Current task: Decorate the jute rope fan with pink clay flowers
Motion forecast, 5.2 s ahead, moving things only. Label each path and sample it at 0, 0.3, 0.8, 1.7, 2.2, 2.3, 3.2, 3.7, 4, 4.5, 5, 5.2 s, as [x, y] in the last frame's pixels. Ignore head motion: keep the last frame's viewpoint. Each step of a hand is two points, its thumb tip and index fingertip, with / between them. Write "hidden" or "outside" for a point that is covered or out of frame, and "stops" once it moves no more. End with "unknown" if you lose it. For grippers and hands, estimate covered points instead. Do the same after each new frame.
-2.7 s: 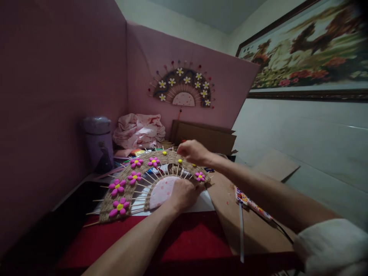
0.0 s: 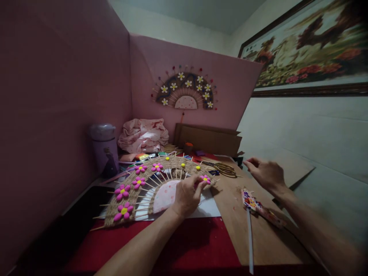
left hand: [206, 182]/[205, 185] [199, 174]/[197, 183] [199, 172]/[196, 179] [204, 176]/[200, 185] [205, 176]/[200, 185] [205, 177]/[201, 185] [205, 176]/[199, 186] [205, 176]/[201, 185] [205, 177]/[201, 185] [204, 176]/[200, 183] [199, 175]/[198, 173] [199, 172]/[197, 172]
right hand: [245, 164]/[243, 164] [217, 168]/[214, 168] [206, 182]/[201, 175] [205, 182]/[203, 179] [205, 182]/[203, 180] [204, 183]/[202, 180] [206, 182]/[204, 179] [207, 182]/[204, 179] [206, 182]/[204, 178] [206, 182]/[204, 180] [208, 180]/[204, 176] [207, 176]/[207, 173]

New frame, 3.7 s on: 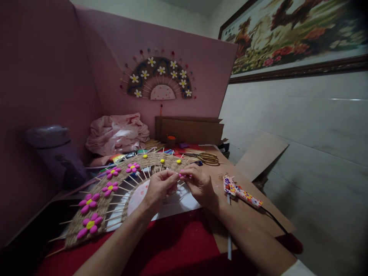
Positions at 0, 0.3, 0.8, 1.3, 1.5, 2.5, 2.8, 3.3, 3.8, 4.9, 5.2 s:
jute rope fan with pink flowers: [129, 182] [129, 182] [129, 182] [129, 182] [129, 182] [129, 182] [129, 182] [129, 182] [129, 182] [136, 183] [140, 184]
left hand: [180, 173]/[177, 182] [180, 173]/[177, 182] [179, 172]/[176, 181] [174, 172]/[173, 170] [173, 169]/[172, 169] [179, 173]/[173, 184] [179, 173]/[175, 182] [180, 175]/[178, 181] [180, 174]/[177, 183] [150, 175]/[152, 175] [155, 177]/[157, 179]
right hand: [182, 178]/[180, 175] [182, 178]/[179, 174] [182, 178]/[180, 177] [184, 176]/[180, 172] [184, 172]/[183, 168] [180, 179]/[179, 178] [181, 178]/[180, 177] [181, 179]/[180, 177] [181, 179]/[179, 177] [185, 173]/[183, 173] [186, 172]/[184, 172]

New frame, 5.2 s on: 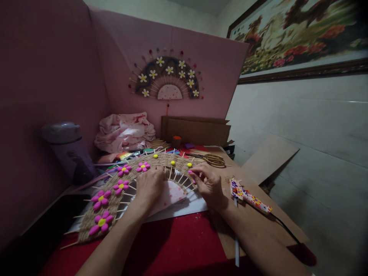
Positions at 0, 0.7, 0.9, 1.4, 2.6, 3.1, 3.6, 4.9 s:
jute rope fan with pink flowers: [147, 182] [154, 190] [153, 190] [152, 189] [151, 182] stops
small pink clay petal: [190, 172] [196, 166] [196, 166] [196, 166] [195, 166] [194, 168] [191, 171] [191, 171]
left hand: [161, 176]/[163, 178] [171, 186]/[175, 187] [171, 185]/[175, 186] [169, 182]/[172, 184] [197, 165]/[196, 169] [195, 166]/[191, 175] [193, 169]/[190, 178] [192, 170]/[188, 178]
right hand: [192, 173]/[191, 173] [197, 167]/[196, 168] [197, 168]/[196, 168] [197, 168]/[196, 169] [196, 167]/[196, 166] [194, 170]/[193, 166] [192, 172]/[192, 172] [192, 173]/[191, 172]

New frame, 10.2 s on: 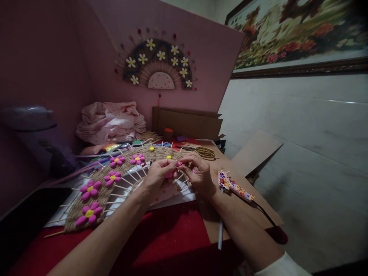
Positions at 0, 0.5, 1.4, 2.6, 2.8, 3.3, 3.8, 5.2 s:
small pink clay petal: [179, 163] [179, 164] [180, 163] [179, 163] [180, 163] [193, 152] [190, 160] hidden
left hand: [180, 161]/[176, 171] [180, 160]/[176, 169] [180, 160]/[177, 168] [180, 161]/[176, 169] [180, 162]/[177, 168] [179, 168]/[178, 169] [177, 171]/[175, 176] [176, 173]/[176, 176]
right hand: [181, 165]/[180, 164] [181, 165]/[180, 165] [181, 165]/[180, 164] [180, 166]/[179, 165] [180, 166]/[179, 166] [191, 153]/[193, 152] [191, 162]/[191, 162] [194, 162]/[187, 163]

